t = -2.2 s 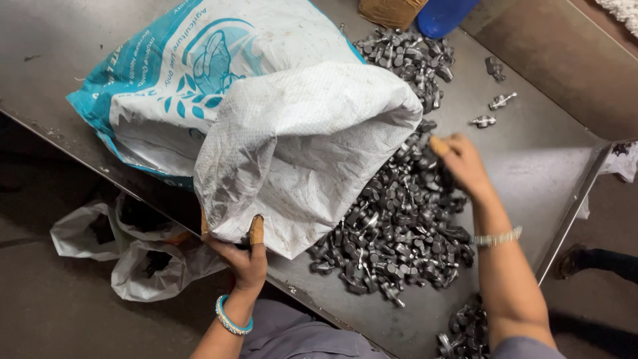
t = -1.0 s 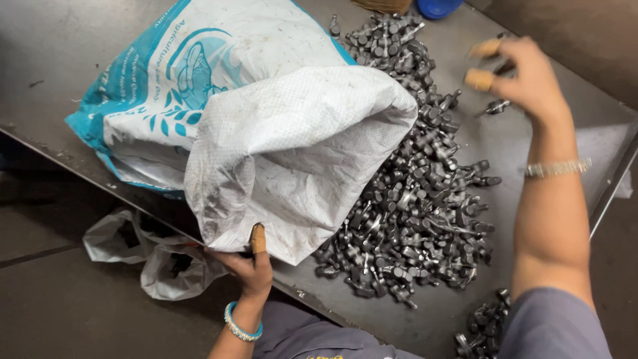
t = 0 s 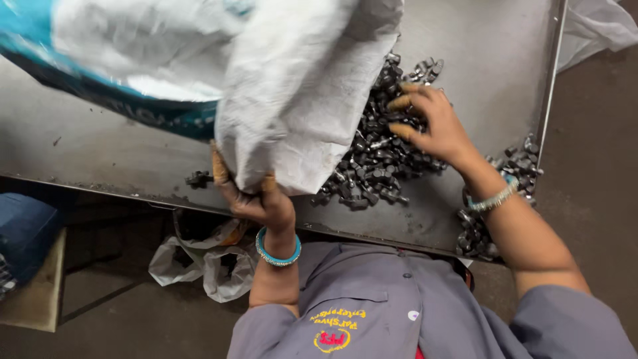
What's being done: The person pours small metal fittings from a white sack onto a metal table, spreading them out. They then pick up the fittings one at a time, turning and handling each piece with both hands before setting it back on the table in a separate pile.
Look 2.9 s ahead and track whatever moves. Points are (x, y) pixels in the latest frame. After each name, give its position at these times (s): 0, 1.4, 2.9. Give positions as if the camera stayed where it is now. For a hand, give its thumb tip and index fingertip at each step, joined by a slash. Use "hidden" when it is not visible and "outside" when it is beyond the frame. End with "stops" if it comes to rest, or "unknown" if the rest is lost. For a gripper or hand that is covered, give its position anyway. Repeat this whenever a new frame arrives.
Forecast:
white and blue woven sack: (259, 80) (213, 138) (519, 3)
left hand: (266, 170)/(216, 151) (153, 190)/(32, 177) outside
right hand: (397, 127)/(400, 106) (344, 146)/(362, 80) (596, 33)/(619, 31)

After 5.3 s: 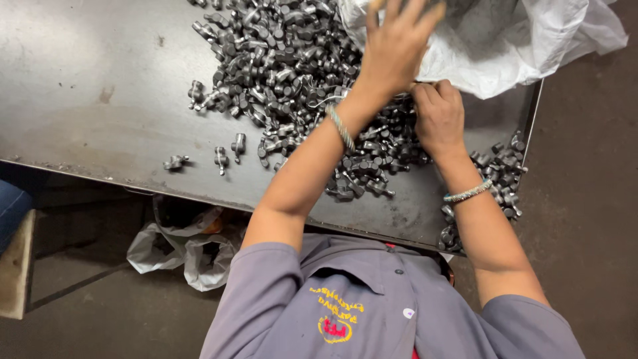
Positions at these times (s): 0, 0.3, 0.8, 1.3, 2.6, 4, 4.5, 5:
white and blue woven sack: (478, 40) (480, 39) outside (480, 39) (468, 104) stops
thin white string: (327, 101) (346, 93) (547, 100) (462, 152) stops
small metal fitting: hidden hidden hidden hidden hidden hidden (363, 172) (388, 194)
left hand: (417, 44)/outside (410, 64)/(433, 41) (438, 34)/(438, 15) (405, 83)/(413, 66) (348, 199)/(352, 159) (356, 187)/(346, 165) (354, 184)/(344, 169) (375, 199)/(377, 185)
right hand: (419, 102)/(409, 88) (444, 120)/(440, 108) (613, 62)/(618, 52) outside (399, 215)/(420, 196) (403, 203)/(395, 204) (375, 179)/(375, 165) (400, 198)/(400, 191)

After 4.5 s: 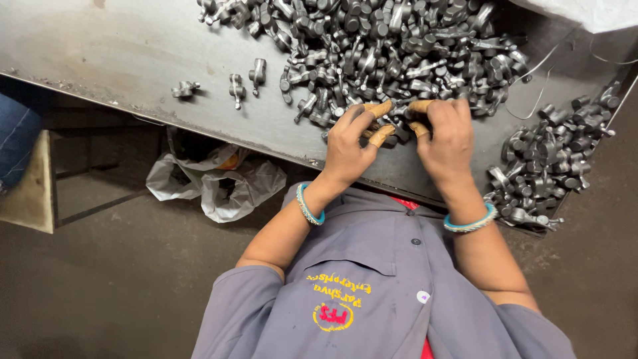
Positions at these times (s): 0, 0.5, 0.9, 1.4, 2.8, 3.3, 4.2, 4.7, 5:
small metal fitting: (402, 116) (425, 143) (413, 165) hidden hidden hidden hidden hidden hidden
small metal fitting: hidden hidden hidden hidden (405, 143) (411, 141) (435, 160) (434, 170) hidden
left hand: (388, 129)/(379, 109) (410, 148)/(415, 132) (405, 149)/(410, 135) (388, 149)/(387, 117) (403, 147)/(396, 138) (400, 157)/(400, 125) (415, 163)/(417, 146) (413, 174)/(402, 153) (402, 157)/(397, 128)
right hand: (414, 125)/(418, 108) (438, 149)/(439, 141) (429, 161)/(428, 161) (417, 134)/(447, 117) (455, 145)/(467, 125) (442, 155)/(451, 143) (445, 167)/(452, 148) (439, 162)/(449, 149) (441, 134)/(456, 118)

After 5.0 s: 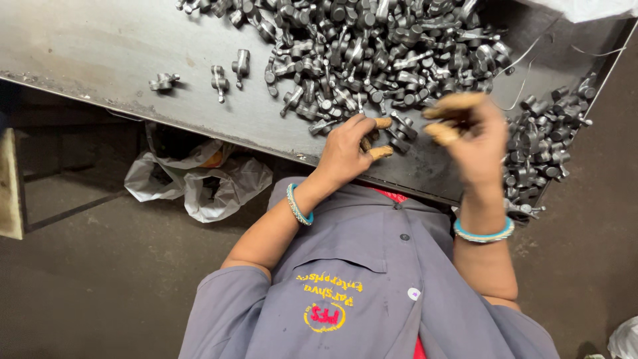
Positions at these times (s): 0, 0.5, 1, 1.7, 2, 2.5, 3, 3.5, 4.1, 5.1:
small metal fitting: (402, 124) (402, 124) (422, 140) (417, 177) hidden hidden hidden hidden hidden hidden
small metal fitting: (398, 142) (398, 142) (391, 154) (405, 144) (402, 143) (415, 148) (414, 152) hidden hidden hidden
small metal fitting: hidden hidden hidden hidden hidden hidden hidden (404, 98) (418, 150) hidden
left hand: (389, 151)/(384, 121) (389, 156)/(391, 130) (371, 159)/(373, 148) (391, 148)/(391, 134) (383, 141)/(383, 124) (403, 139)/(411, 129) (398, 144)/(399, 123) (390, 132)/(389, 92) (403, 148)/(404, 123) (399, 137)/(392, 110)
right hand: (428, 127)/(443, 110) (418, 150)/(423, 135) (417, 151)/(431, 139) (426, 174)/(421, 162) (411, 150)/(430, 116) (430, 149)/(425, 142) (426, 149)/(428, 141) (421, 112)/(419, 89) (430, 151)/(441, 135) (438, 126)/(435, 105)

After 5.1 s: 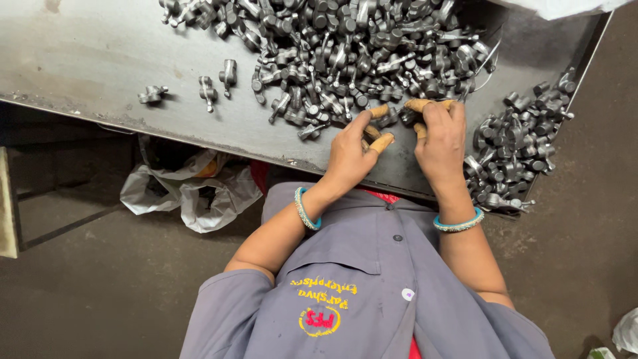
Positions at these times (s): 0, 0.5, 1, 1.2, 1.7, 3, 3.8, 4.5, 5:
small metal fitting: (409, 117) (404, 128) (404, 145) (411, 154) (421, 156) (385, 174) (377, 173) (377, 172) hidden
small metal fitting: hidden hidden (398, 121) (399, 122) (409, 129) (393, 162) (385, 162) stops
small metal fitting: hidden hidden hidden hidden hidden hidden (422, 153) (416, 158) (383, 176)
left hand: (389, 139)/(380, 113) (388, 140)/(385, 113) (380, 139)/(381, 119) (381, 139)/(382, 119) (388, 144)/(396, 119) (382, 132)/(410, 159) (379, 136)/(397, 154) (375, 131)/(408, 141) (383, 140)/(398, 149)
right hand: (426, 127)/(422, 107) (419, 152)/(432, 129) (414, 157)/(426, 142) (416, 170)/(430, 148) (430, 161)/(438, 149) (433, 125)/(436, 115) (421, 166)/(434, 139) (438, 157)/(429, 146) (442, 123)/(456, 115)

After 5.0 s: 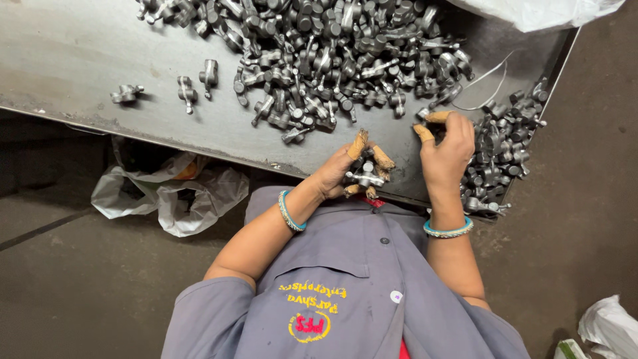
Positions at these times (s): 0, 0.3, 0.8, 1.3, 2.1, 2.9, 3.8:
small metal fitting: (365, 178) (367, 179) (365, 180) (359, 185) (359, 176) (359, 179) (354, 185)
small metal fitting: (431, 122) (411, 138) (379, 161) (373, 171) (369, 167) (369, 169) hidden
small metal fitting: hidden hidden (404, 106) (404, 132) (382, 162) (382, 166) (366, 176)
small metal fitting: hidden hidden hidden hidden (432, 85) (426, 127) (373, 165)
left hand: (365, 143)/(380, 152) (362, 135)/(389, 150) (363, 137)/(390, 153) (363, 143)/(390, 162) (361, 140)/(393, 148) (363, 142)/(395, 151) (365, 150)/(389, 149)
right hand: (421, 127)/(434, 120) (417, 142)/(428, 128) (387, 110)/(408, 90) (402, 142)/(419, 125) (413, 93)/(429, 73) (425, 139)/(444, 120) (382, 180)/(387, 168)

